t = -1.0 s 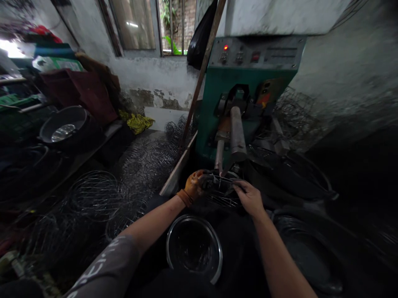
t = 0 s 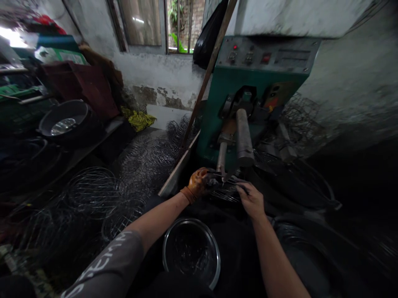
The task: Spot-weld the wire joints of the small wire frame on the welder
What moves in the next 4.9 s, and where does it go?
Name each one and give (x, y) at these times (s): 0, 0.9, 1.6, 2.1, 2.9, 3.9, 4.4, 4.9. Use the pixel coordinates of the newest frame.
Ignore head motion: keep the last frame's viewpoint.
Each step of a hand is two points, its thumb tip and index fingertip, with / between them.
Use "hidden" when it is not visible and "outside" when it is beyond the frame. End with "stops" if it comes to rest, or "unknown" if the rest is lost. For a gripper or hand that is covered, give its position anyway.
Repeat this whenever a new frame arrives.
small wire frame basket: (223, 187) (223, 187) (215, 194) (218, 190) (221, 188) (215, 191) (213, 186) (214, 185)
left hand: (217, 187)/(216, 177) (216, 187)/(216, 178) (200, 193)/(199, 179) (213, 193)/(215, 173) (215, 186)/(217, 172) (198, 182)/(201, 180) unknown
right hand: (238, 186)/(235, 185) (237, 187)/(234, 186) (236, 197)/(232, 197) (229, 186)/(226, 188) (234, 186)/(234, 184) (234, 193)/(231, 193) (230, 183)/(228, 184) (233, 184)/(231, 184)

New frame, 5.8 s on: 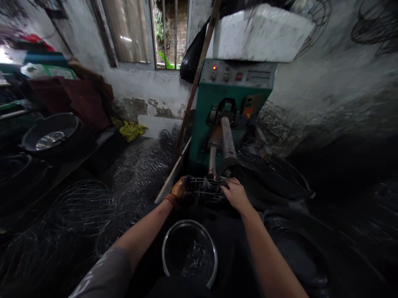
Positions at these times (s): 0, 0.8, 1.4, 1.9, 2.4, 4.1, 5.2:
small wire frame basket: (205, 189) (209, 187) (215, 190) (203, 187) (214, 189) (205, 186) (216, 188)
left hand: (193, 193)/(191, 179) (198, 192)/(193, 175) (200, 194)/(198, 182) (195, 190)/(190, 177) (199, 195)/(196, 173) (195, 190)/(190, 179) (200, 192)/(200, 175)
right hand: (221, 185)/(219, 186) (230, 185)/(227, 182) (232, 189)/(230, 186) (218, 180)/(217, 179) (235, 189)/(232, 181) (223, 182)/(220, 178) (234, 188)/(232, 187)

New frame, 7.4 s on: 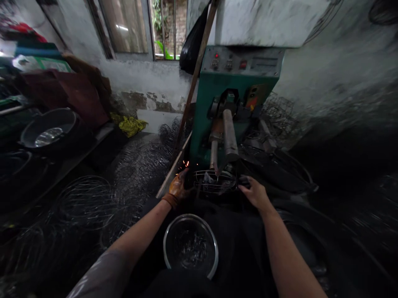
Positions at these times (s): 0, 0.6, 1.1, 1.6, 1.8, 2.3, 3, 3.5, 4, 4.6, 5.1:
small wire frame basket: (215, 182) (221, 183) (209, 181) (208, 180) (209, 181) (220, 182) (213, 194) (216, 195) (218, 182) stops
left hand: (195, 187)/(188, 170) (206, 187)/(204, 174) unknown
right hand: (237, 183)/(237, 178) (236, 183)/(232, 179) (225, 177)/(221, 173) (224, 176)/(220, 172) (223, 176)/(218, 173) (242, 179)/(236, 177) (228, 194)/(226, 196) (229, 192)/(227, 192) (232, 200)/(229, 198) stops

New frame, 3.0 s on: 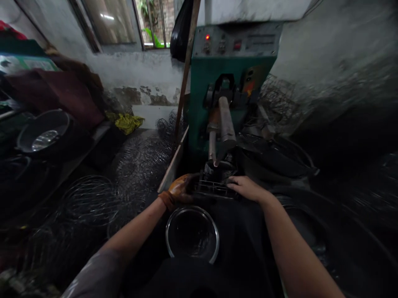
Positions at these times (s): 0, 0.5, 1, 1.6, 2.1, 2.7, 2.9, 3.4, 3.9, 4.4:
small wire frame basket: (213, 185) (216, 186) (217, 173) (216, 171) (217, 173) stops
left hand: (197, 197)/(200, 178) (205, 189)/(203, 190) (208, 176)/(209, 173) (208, 171)/(208, 170) (210, 171)/(211, 168) stops

